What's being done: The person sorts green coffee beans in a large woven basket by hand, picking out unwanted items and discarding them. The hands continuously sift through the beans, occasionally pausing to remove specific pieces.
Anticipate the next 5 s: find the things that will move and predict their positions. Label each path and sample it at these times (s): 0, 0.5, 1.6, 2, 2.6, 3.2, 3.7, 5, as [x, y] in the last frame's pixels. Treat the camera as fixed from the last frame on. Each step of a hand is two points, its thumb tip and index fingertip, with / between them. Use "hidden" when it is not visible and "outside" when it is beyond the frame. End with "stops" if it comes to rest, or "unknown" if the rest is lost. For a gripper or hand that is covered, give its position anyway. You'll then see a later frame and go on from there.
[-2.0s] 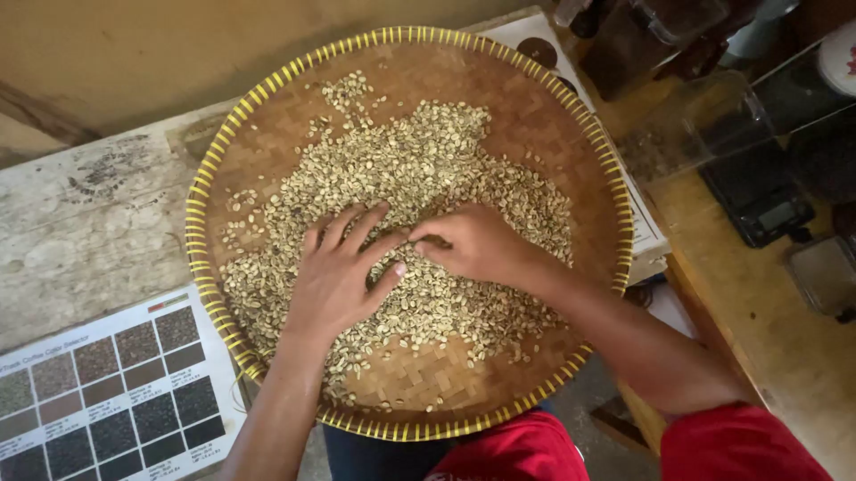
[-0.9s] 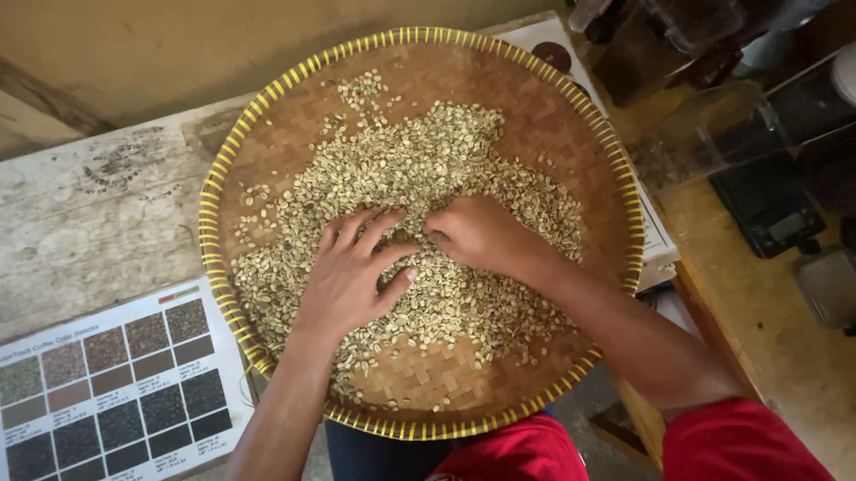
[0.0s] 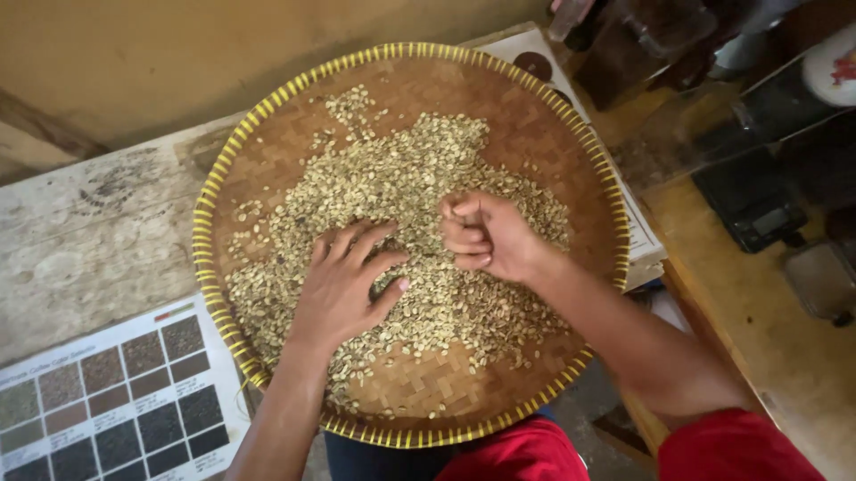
left hand: [404, 284]/[407, 259] [406, 284]/[407, 259] [387, 267]/[377, 242] [389, 278]/[383, 253] [397, 269]/[386, 226] [416, 286]/[412, 245] [424, 298]/[421, 263] [432, 306]/[429, 275]
right hand: [456, 210]/[447, 216] [467, 193]/[437, 189] [402, 251]/[394, 246] [410, 239]/[405, 236] [433, 241]/[432, 242] [452, 236]/[444, 236] [448, 249]/[440, 255] [440, 251]/[440, 255]

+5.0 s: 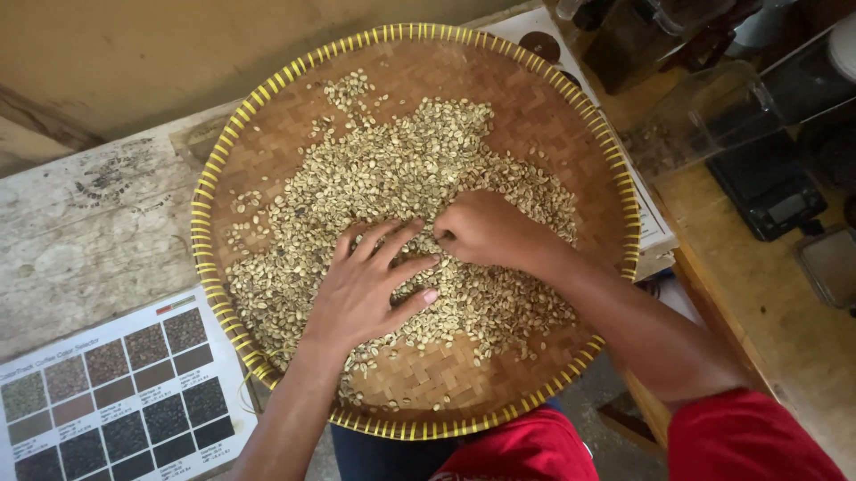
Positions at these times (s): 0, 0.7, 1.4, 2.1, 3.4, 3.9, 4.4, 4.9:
left hand: [438, 297]/[434, 265] [436, 295]/[434, 261] [437, 288]/[434, 254] [397, 274]/[399, 240] [343, 229]/[348, 206] [430, 294]/[434, 253] [425, 276]/[418, 246] [409, 265]/[400, 241]
right hand: [445, 241]/[445, 245] [464, 198]/[458, 205] [512, 203]/[512, 191] [747, 51]/[717, 60] [378, 224]/[383, 220] [468, 291]/[451, 265] [435, 268]/[425, 251] [451, 240]/[443, 228]

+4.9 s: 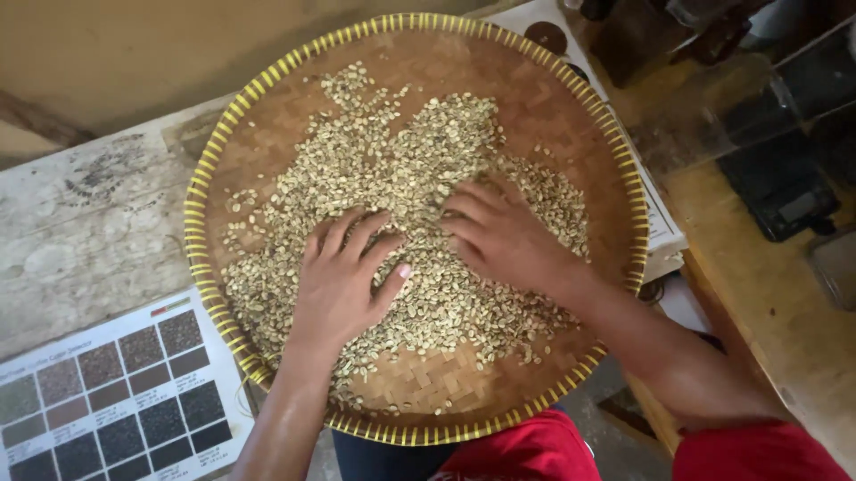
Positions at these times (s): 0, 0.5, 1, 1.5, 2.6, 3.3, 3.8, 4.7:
left hand: [409, 268]/[400, 242] [399, 267]/[385, 252] [393, 268]/[384, 256] [392, 265]/[384, 250] [377, 251]/[359, 230] [379, 251]/[359, 231] [379, 250]/[363, 229] [385, 247]/[375, 237]
right hand: [453, 241]/[444, 228] [432, 282]/[421, 258] [461, 217]/[456, 195] [446, 229]/[439, 223] [381, 220]/[372, 216] [377, 221]/[374, 218] [391, 195]/[387, 204] [393, 236]/[390, 243]

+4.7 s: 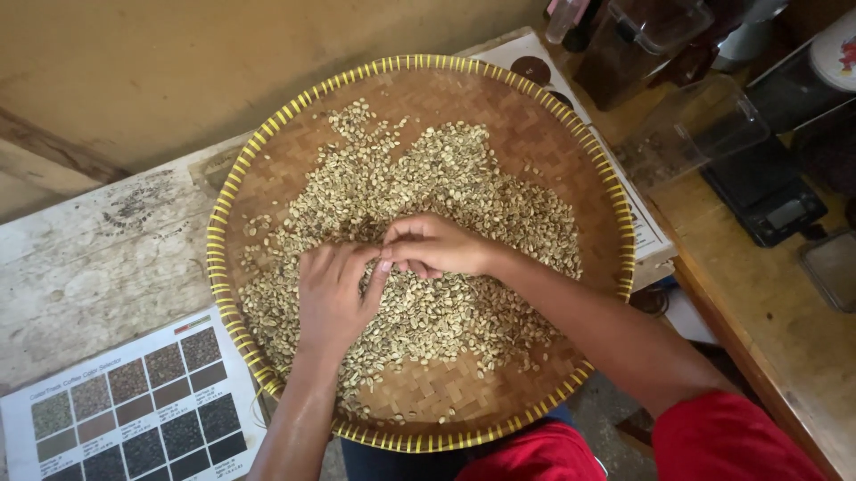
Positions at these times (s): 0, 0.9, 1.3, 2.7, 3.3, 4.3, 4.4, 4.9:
left hand: [386, 263]/[377, 254] [384, 262]/[378, 249] [376, 257]/[371, 245] [377, 252]/[360, 231] [380, 262]/[374, 247] stops
right hand: [394, 252]/[391, 260] [445, 197]/[430, 208] [445, 173]/[430, 192] [427, 228]/[421, 221] [408, 218]/[412, 220] [400, 182]/[393, 178] [396, 178]/[390, 176] [392, 174]/[390, 175]

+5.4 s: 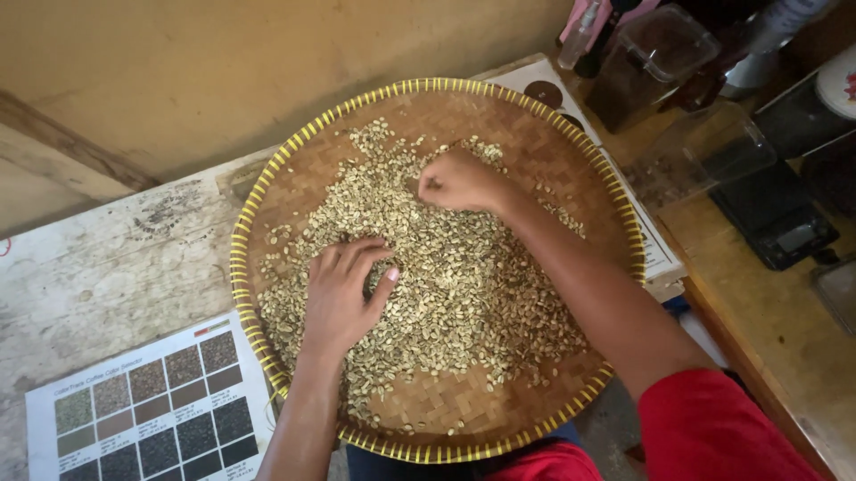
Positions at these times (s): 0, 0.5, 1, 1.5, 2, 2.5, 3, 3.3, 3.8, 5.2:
right hand: [426, 196]/[423, 203] [414, 194]/[409, 194] [411, 190]/[411, 191] [438, 152]/[432, 160] [453, 157]/[434, 163] [425, 219]/[427, 225] [434, 229]/[423, 226] [432, 235]/[426, 234] [433, 226]/[425, 229] [485, 182]/[469, 174]

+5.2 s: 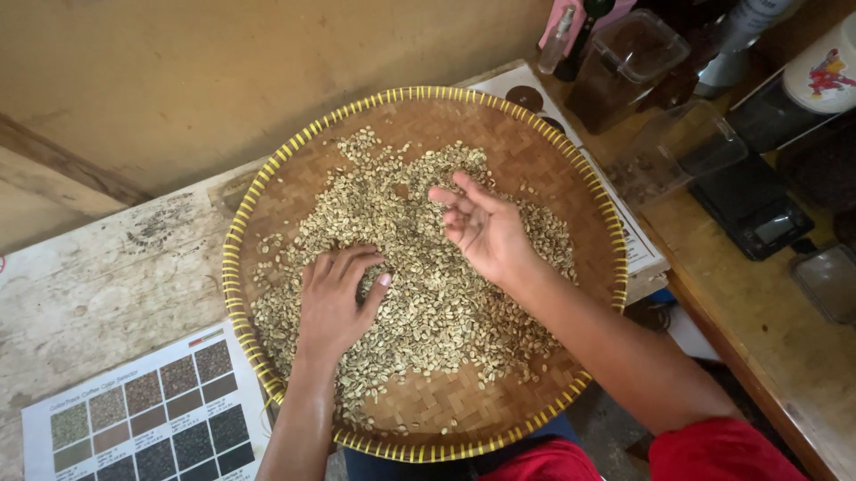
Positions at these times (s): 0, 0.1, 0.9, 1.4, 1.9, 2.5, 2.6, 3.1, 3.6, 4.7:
left hand: [389, 275]/[384, 260] [389, 275]/[384, 261] [389, 276]/[384, 261] [389, 278]/[383, 262] [389, 280]/[385, 261] [348, 252]/[331, 230] [356, 252]/[327, 230] [384, 274]/[378, 255] [374, 270]/[363, 242] [381, 278]/[380, 258]
right hand: [470, 187]/[454, 179] [470, 192]/[454, 182] [456, 183]/[453, 207] [424, 220]/[419, 222] [451, 171]/[453, 167] [403, 220]/[400, 214] [392, 210]/[388, 201] [348, 183]/[340, 181] [423, 250]/[429, 258] [479, 238]/[476, 236]

